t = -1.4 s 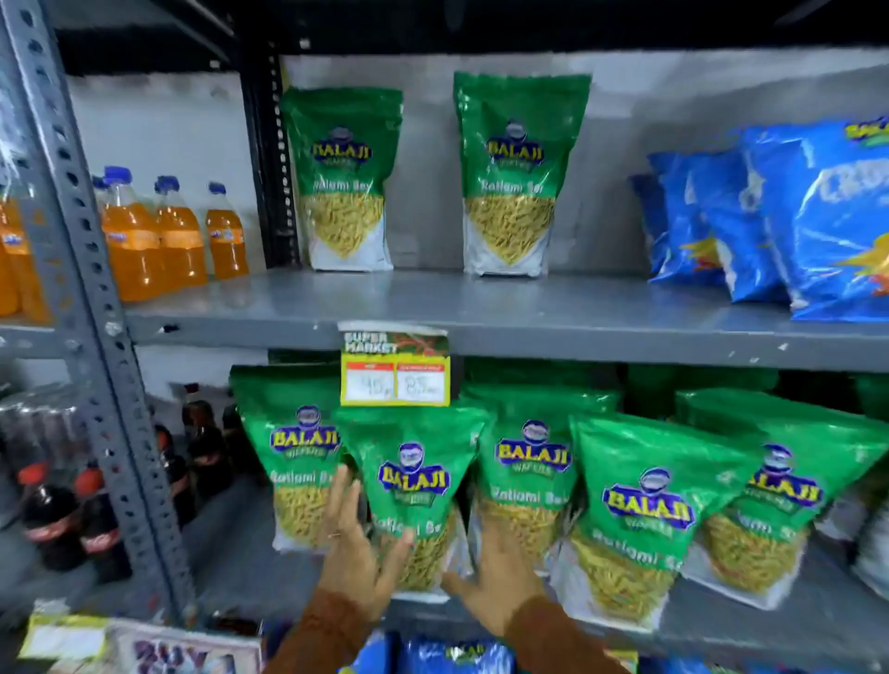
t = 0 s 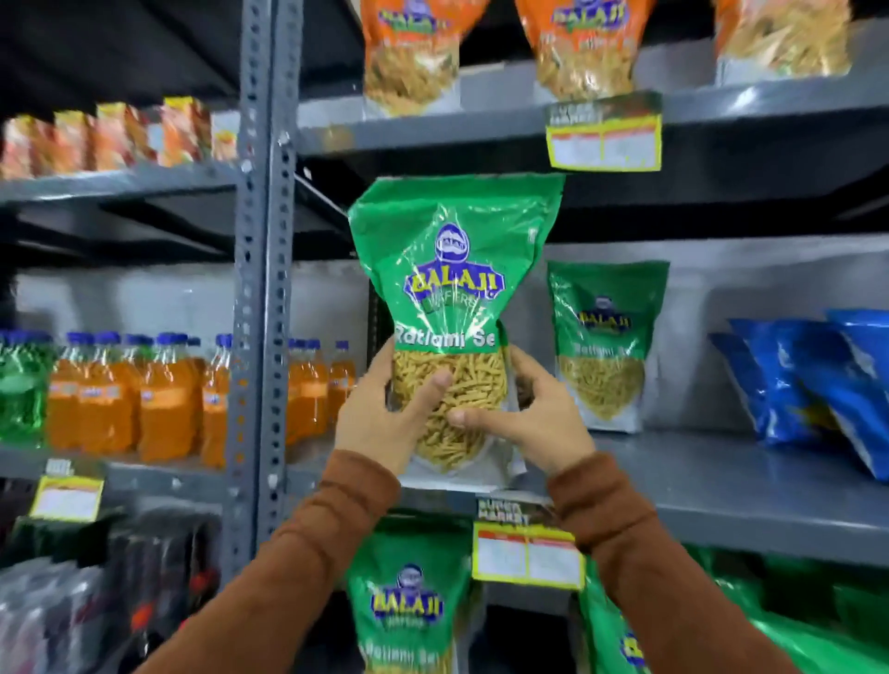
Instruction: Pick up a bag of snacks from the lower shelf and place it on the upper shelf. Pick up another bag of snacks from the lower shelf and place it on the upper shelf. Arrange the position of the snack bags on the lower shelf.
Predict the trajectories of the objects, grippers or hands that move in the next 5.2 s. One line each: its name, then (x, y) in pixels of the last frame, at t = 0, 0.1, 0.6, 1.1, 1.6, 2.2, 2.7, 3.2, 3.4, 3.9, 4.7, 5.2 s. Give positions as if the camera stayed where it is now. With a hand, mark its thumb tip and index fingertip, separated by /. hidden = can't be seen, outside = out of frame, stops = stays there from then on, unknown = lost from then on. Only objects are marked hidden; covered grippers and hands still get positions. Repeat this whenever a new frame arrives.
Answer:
green Balaji Ratlami Sev bag: (450, 331) (442, 328) (435, 349) (435, 361) stops
green Balaji Ratlami Sev bag: (757, 642) (757, 642) (757, 642) (757, 642) outside outside outside (710, 326) (663, 356) (645, 401) stops
green Balaji Ratlami Sev bag: (410, 609) (410, 609) (410, 609) (410, 609) (410, 609) (410, 609) (410, 609) (410, 609) (410, 609) (410, 609) (410, 609) (404, 629)
left hand: (455, 375)/(437, 345) (448, 359)/(429, 336) (430, 373)/(415, 345) (495, 556)/(491, 521) outside outside outside/(794, 637) (679, 369)/(611, 384) (644, 395)/(588, 393) (641, 545)/(637, 521) outside outside/(362, 657)
right hand: (450, 420)/(471, 352) (441, 405)/(460, 356) (429, 409)/(446, 370) (573, 577)/(572, 555) outside outside outside (710, 418)/(712, 352) (668, 439)/(667, 380) (749, 580)/(752, 566) outside (463, 645)/(435, 651)

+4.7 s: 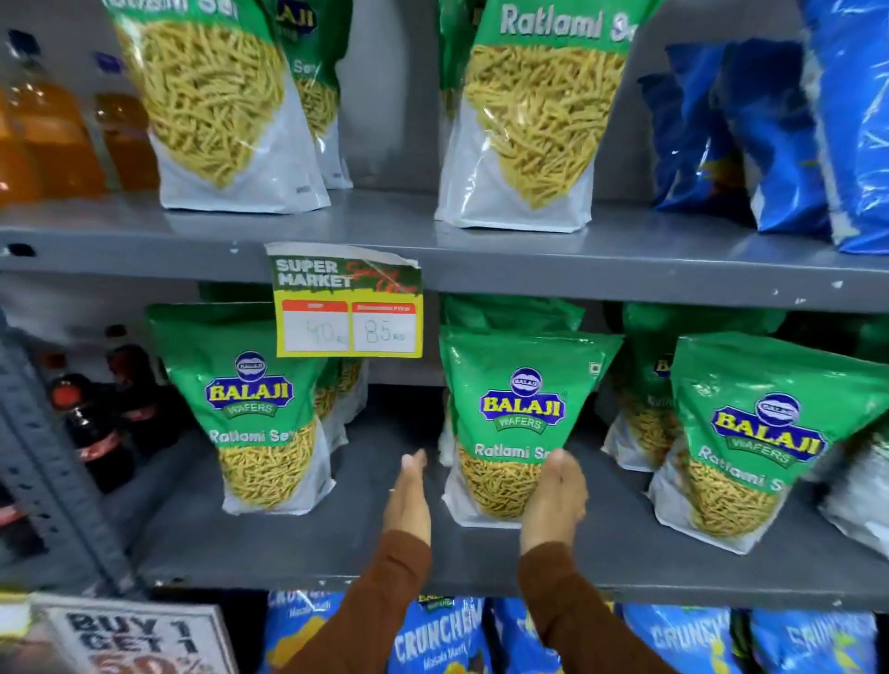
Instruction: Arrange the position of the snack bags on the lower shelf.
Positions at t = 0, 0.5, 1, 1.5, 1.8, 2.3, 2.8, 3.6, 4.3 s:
green Balaji Ratlami Sev bag: (257, 410) (259, 410) (263, 410) (323, 463) (323, 463) (323, 463) (323, 463) hidden hidden
green Balaji Ratlami Sev bag: (750, 445) (750, 445) (750, 445) (750, 445) (737, 444) (731, 439) (733, 436) (743, 438) (743, 438)
green Balaji Ratlami Sev bag: (864, 493) (864, 493) (864, 493) (864, 493) (864, 493) (864, 493) (864, 493) outside outside
left hand: (402, 459)/(423, 452) (187, 457)/(221, 438) (179, 457)/(213, 446) (521, 521)/(533, 517) (634, 459)/(642, 452) (666, 463)/(678, 450) (660, 455)/(666, 445) outside (882, 453)/(879, 460)
right hand: (564, 450)/(537, 458) (324, 417)/(303, 424) (321, 422)/(305, 425) (632, 489)/(616, 515) (773, 485)/(782, 480) (774, 457)/(722, 462) (788, 467)/(738, 462) outside outside

